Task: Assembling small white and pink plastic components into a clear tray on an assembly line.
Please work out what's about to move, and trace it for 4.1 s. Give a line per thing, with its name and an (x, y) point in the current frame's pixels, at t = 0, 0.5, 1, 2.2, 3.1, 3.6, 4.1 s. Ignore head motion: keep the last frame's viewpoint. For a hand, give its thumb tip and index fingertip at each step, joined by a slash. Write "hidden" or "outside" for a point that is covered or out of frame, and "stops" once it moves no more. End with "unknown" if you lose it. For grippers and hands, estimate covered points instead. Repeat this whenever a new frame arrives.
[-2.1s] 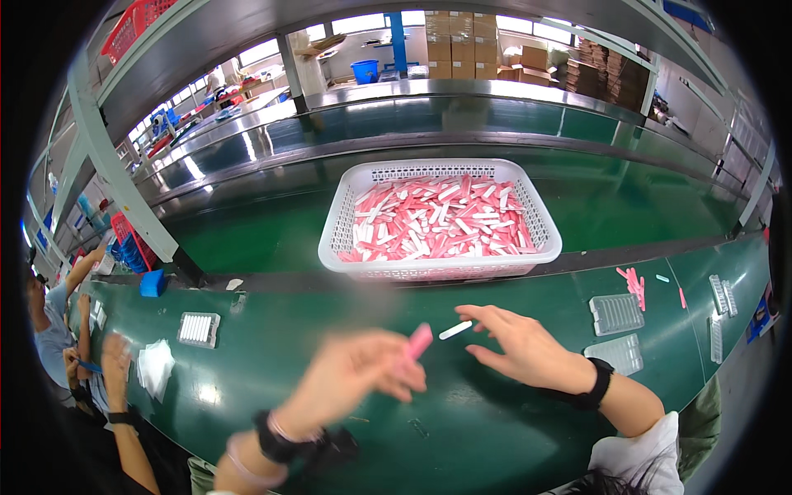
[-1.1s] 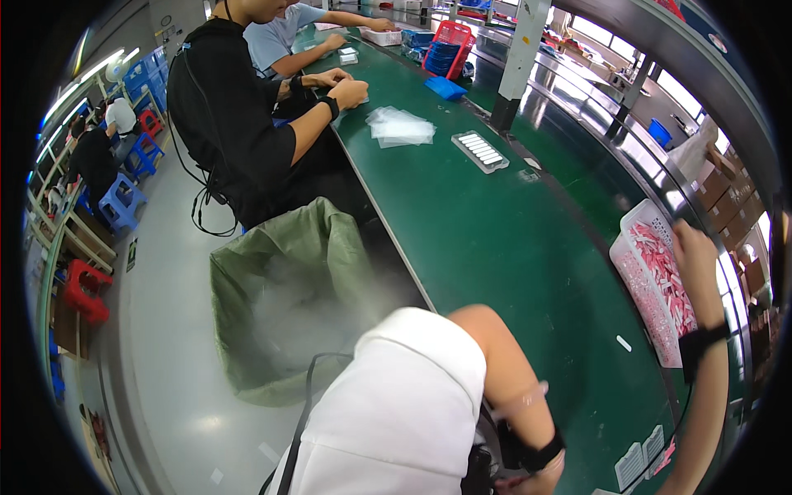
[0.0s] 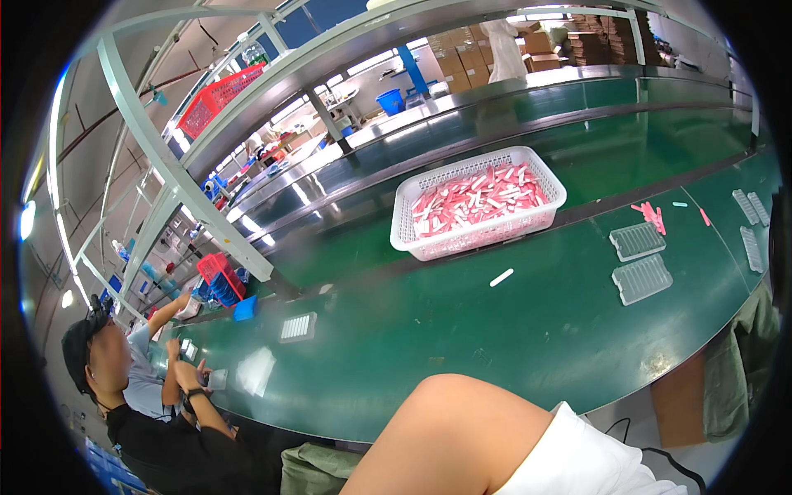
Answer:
clear slotted plastic tray: hidden hidden hidden (292, 396) (331, 390) (519, 323) (512, 328)
white and pink stick: (501, 277) (501, 277) (501, 277) (501, 277) (501, 277) (501, 276) (479, 308)
left hand: (574, 477)/(574, 476) (575, 480)/(577, 477) (627, 447)/(628, 443) (568, 372)/(575, 371) (322, 408)/(328, 373) (518, 351)/(513, 307) (484, 322)/(490, 321)
right hand: outside outside outside (360, 359)/(305, 337) (534, 294)/(510, 269) (520, 281)/(512, 276) (497, 313)/(492, 303)

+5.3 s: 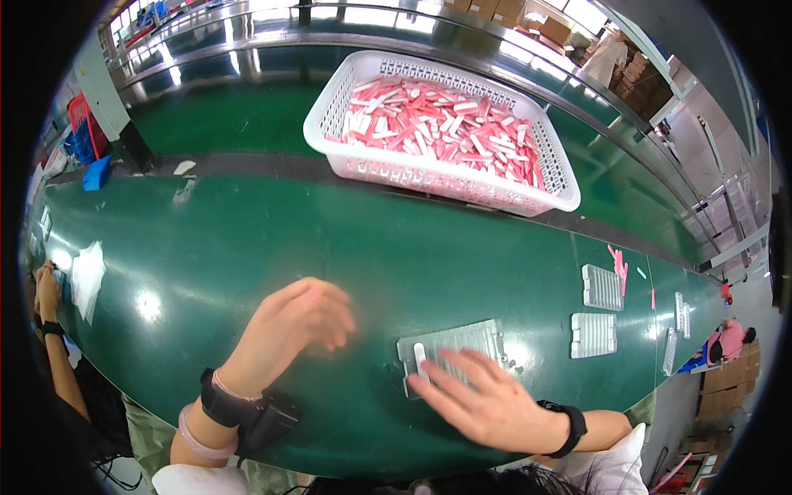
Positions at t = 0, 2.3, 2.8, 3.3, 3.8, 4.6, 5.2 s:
clear slotted plastic tray: (452, 355) (394, 342) (407, 329) (407, 329) (400, 332) (434, 339) (437, 337)
bunch of pink and white sticks: hidden (390, 62) (392, 288) (408, 391) (391, 372) (363, 338) (373, 343)
white and pink stick: (421, 363) (389, 326) stops
white and pink stick: hidden hidden hidden hidden hidden (425, 305) (400, 327)
left hand: (317, 288)/(343, 301) (394, 55)/(393, 65) (404, 319)/(410, 291) (417, 403)/(436, 388) (399, 368)/(421, 369) (377, 339)/(383, 339) (379, 348)/(396, 337)
right hand: (448, 410)/(422, 380) (413, 351)/(412, 301) (475, 347)/(485, 326) (422, 355)/(416, 346) (436, 358)/(417, 292) (449, 304)/(449, 298) (452, 369)/(441, 311)

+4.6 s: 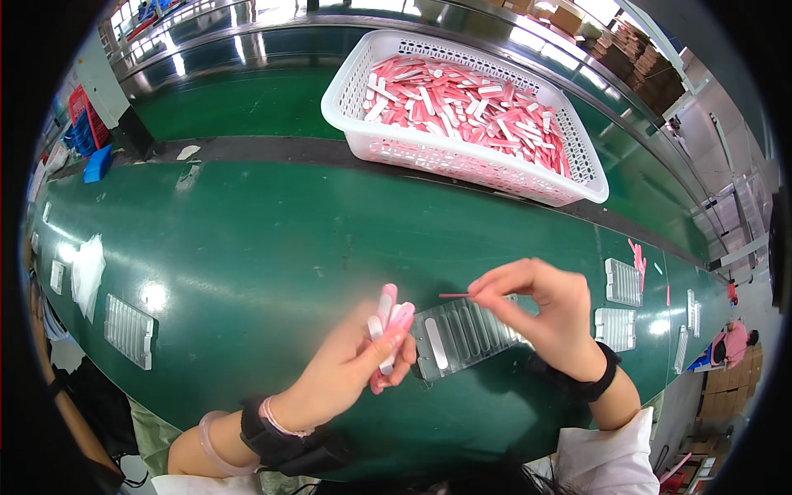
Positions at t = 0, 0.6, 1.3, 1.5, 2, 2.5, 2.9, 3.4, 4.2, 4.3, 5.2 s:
clear slotted plastic tray: (469, 334) (466, 329) (454, 325) stops
bunch of pink and white sticks: (389, 332) (399, 337) (393, 331) (400, 343) (403, 339) (416, 358) (404, 350) (401, 347) (407, 357) stops
white and pink stick: (460, 296) (430, 321) stops
white and pink stick: hidden hidden (441, 305) (443, 322) stops
white and pink stick: hidden hidden hidden hidden (464, 284) (454, 325) stops
left hand: (405, 333)/(410, 332) (407, 344)/(425, 330) (392, 323)/(414, 318) (405, 341)/(415, 336) (401, 333)/(421, 329) (416, 354)/(433, 349) (408, 343)/(423, 346) (418, 356)/(420, 355) (415, 359)/(432, 356) (419, 360)/(432, 355) (420, 364)/(434, 349)
right hand: (487, 296)/(486, 288) (480, 364)/(473, 301) (461, 358)/(440, 336) (438, 339)/(443, 309) (483, 291)/(486, 276) (456, 341)/(455, 320) (486, 317)/(484, 311) (490, 321)/(491, 307) (494, 361)/(483, 341) (495, 364)/(488, 346) (458, 353)/(452, 342)

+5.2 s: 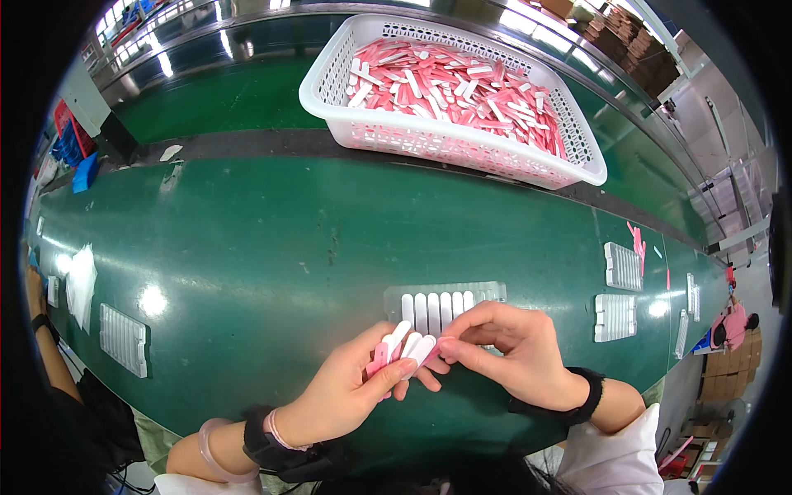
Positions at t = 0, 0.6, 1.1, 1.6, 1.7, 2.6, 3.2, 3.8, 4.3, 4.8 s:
clear slotted plastic tray: (445, 316) (445, 316) (445, 316) (445, 316) (445, 316) (452, 321) (368, 284) (112, 204) stops
clear slotted plastic tray: (124, 340) (124, 340) (124, 340) (124, 340) (124, 340) (124, 340) (124, 340) (122, 330) (418, 276) (432, 283)
bunch of pink and white sticks: (403, 351) (396, 348) (394, 352) (392, 355) (392, 355) (392, 360) (429, 412) (408, 377) (389, 343) (400, 357)
white and pink stick: (407, 311) (407, 311) (407, 311) (407, 311) (407, 311) (407, 311) (332, 287) hidden hidden hidden
white and pink stick: (421, 313) (421, 313) (421, 313) (421, 313) (421, 313) (421, 313) (344, 286) hidden hidden hidden
white and pink stick: (433, 314) (433, 314) (433, 314) (433, 314) (433, 314) (433, 314) (353, 285) hidden hidden hidden
white and pink stick: (445, 312) (445, 312) (445, 312) (445, 312) (445, 312) (445, 312) (368, 283) hidden hidden hidden
white and pink stick: (458, 307) (458, 307) (458, 307) (458, 307) (458, 307) (458, 307) (377, 282) hidden hidden hidden
white and pink stick: (469, 303) (469, 303) (469, 303) (469, 303) (469, 303) (469, 303) (392, 280) hidden hidden hidden
white and pink stick: (438, 349) (489, 292) (483, 296) (486, 323) (486, 323) (486, 323) (397, 280) hidden hidden hidden
white and pink stick: hidden (429, 344) (445, 333) (464, 320) (497, 296) (491, 318) (424, 277) hidden hidden hidden
left hand: (414, 360)/(427, 344) (406, 354)/(417, 328) unknown
right hand: (452, 348)/(446, 336) (516, 276)/(514, 277) (490, 294)/(491, 269) (476, 315)/(470, 308) (500, 291)/(498, 284) (476, 328)/(481, 270) (439, 319)/(421, 216) (146, 354)/(131, 323) (459, 302)/(427, 253) (412, 342)/(397, 327)

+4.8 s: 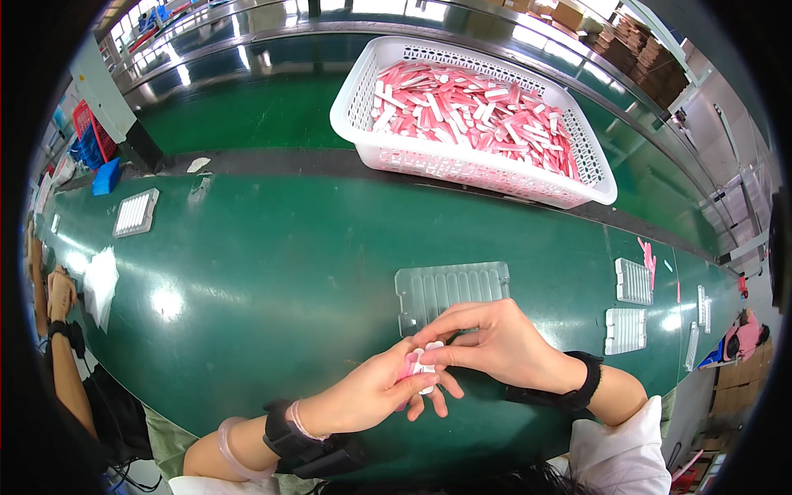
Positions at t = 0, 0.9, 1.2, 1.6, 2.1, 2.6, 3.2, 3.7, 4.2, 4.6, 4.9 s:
bunch of pink and white sticks: (421, 368) (410, 355) (413, 351) (410, 347) (379, 320) (376, 321) (386, 334) (391, 330) (391, 338) (400, 356) (393, 356)
white and pink stick: hidden hidden hidden (435, 339) (422, 287) (418, 297) stops
white and pink stick: hidden hidden hidden hidden (393, 310) (433, 274) (430, 300) stops
white and pink stick: hidden hidden hidden hidden hidden hidden (423, 313) (442, 298) stops
white and pink stick: hidden hidden hidden hidden hidden hidden hidden (407, 312) (458, 268) (456, 286) (454, 298)
white and pink stick: hidden hidden hidden hidden hidden hidden hidden hidden (405, 311) (428, 323) (468, 275)
white and pink stick: hidden hidden hidden hidden (380, 367) (403, 391) stops
left hand: (436, 368)/(450, 353) (417, 346)/(437, 334) (422, 351)/(432, 340) (421, 344)/(431, 333) (386, 312)/(397, 297) (390, 313)/(400, 303) (408, 324)/(419, 315) (401, 320)/(421, 303) (400, 322)/(415, 319) (416, 338)/(437, 328) (409, 330)/(432, 324)
right hand: (432, 353)/(418, 339) (444, 383)/(446, 354) (451, 337)/(441, 318) (450, 329)/(435, 314) (427, 277)/(435, 258) (435, 255)/(436, 257) (434, 296)/(423, 290) (443, 297)/(432, 256) (457, 273)/(461, 259) (441, 318)/(422, 296) (471, 273)/(472, 263)

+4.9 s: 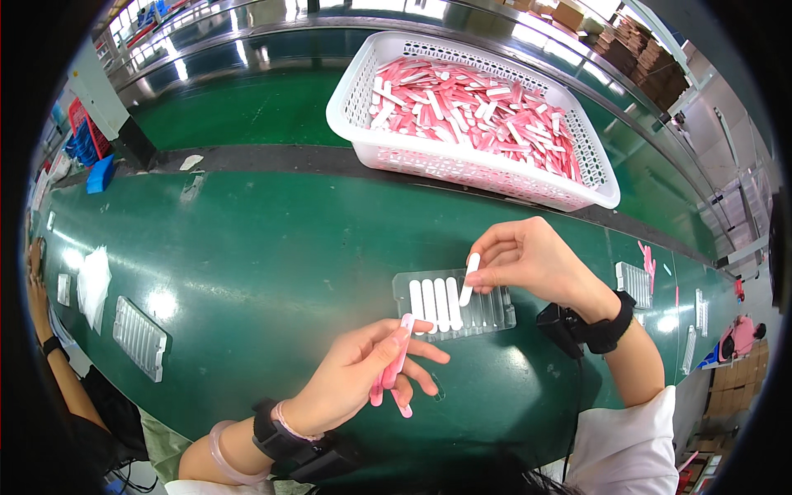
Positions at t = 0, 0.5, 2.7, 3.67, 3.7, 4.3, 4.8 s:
clear slotted plastic tray: (454, 303) (454, 303) (454, 303) (391, 290) (362, 283) (140, 241) (140, 241)
clear slotted plastic tray: (140, 339) (140, 339) (140, 339) (140, 339) (140, 339) (148, 320) (449, 283)
bunch of pink and white sticks: (391, 363) (396, 368) (403, 399) hidden hidden hidden hidden
white and pink stick: (417, 304) (417, 304) (417, 304) (354, 295) (320, 287) hidden hidden
white and pink stick: (429, 304) (429, 304) (429, 304) (369, 292) (336, 286) hidden hidden
white and pink stick: (442, 304) (442, 304) (442, 304) (380, 290) (345, 284) hidden hidden
white and pink stick: (454, 303) (454, 303) (454, 303) (397, 287) (365, 282) hidden hidden
white and pink stick: (469, 280) hidden (465, 306) (408, 287) (376, 280) hidden hidden
white and pink stick: (400, 346) (431, 335) (476, 304) (421, 285) (390, 279) hidden hidden
white and pink stick: hidden hidden (487, 302) (432, 283) (403, 277) hidden hidden
white and pink stick: hidden hidden (504, 315) (445, 283) (416, 276) hidden hidden
white and pink stick: hidden hidden hidden (450, 433) (450, 433) (447, 399) (443, 367)
left hand: (408, 337)/(431, 329) (418, 348)/(438, 343) (433, 417)/(465, 382) (442, 439)/(470, 428) (444, 439)/(473, 429) (436, 445)/(435, 461) (436, 377)/(460, 376)
right hand: (473, 278)/(473, 267) (453, 325)/(443, 311) (510, 355)/(515, 332) (458, 320)/(440, 227) (437, 315)/(415, 218) (160, 349)/(150, 319) (491, 312)/(462, 266)

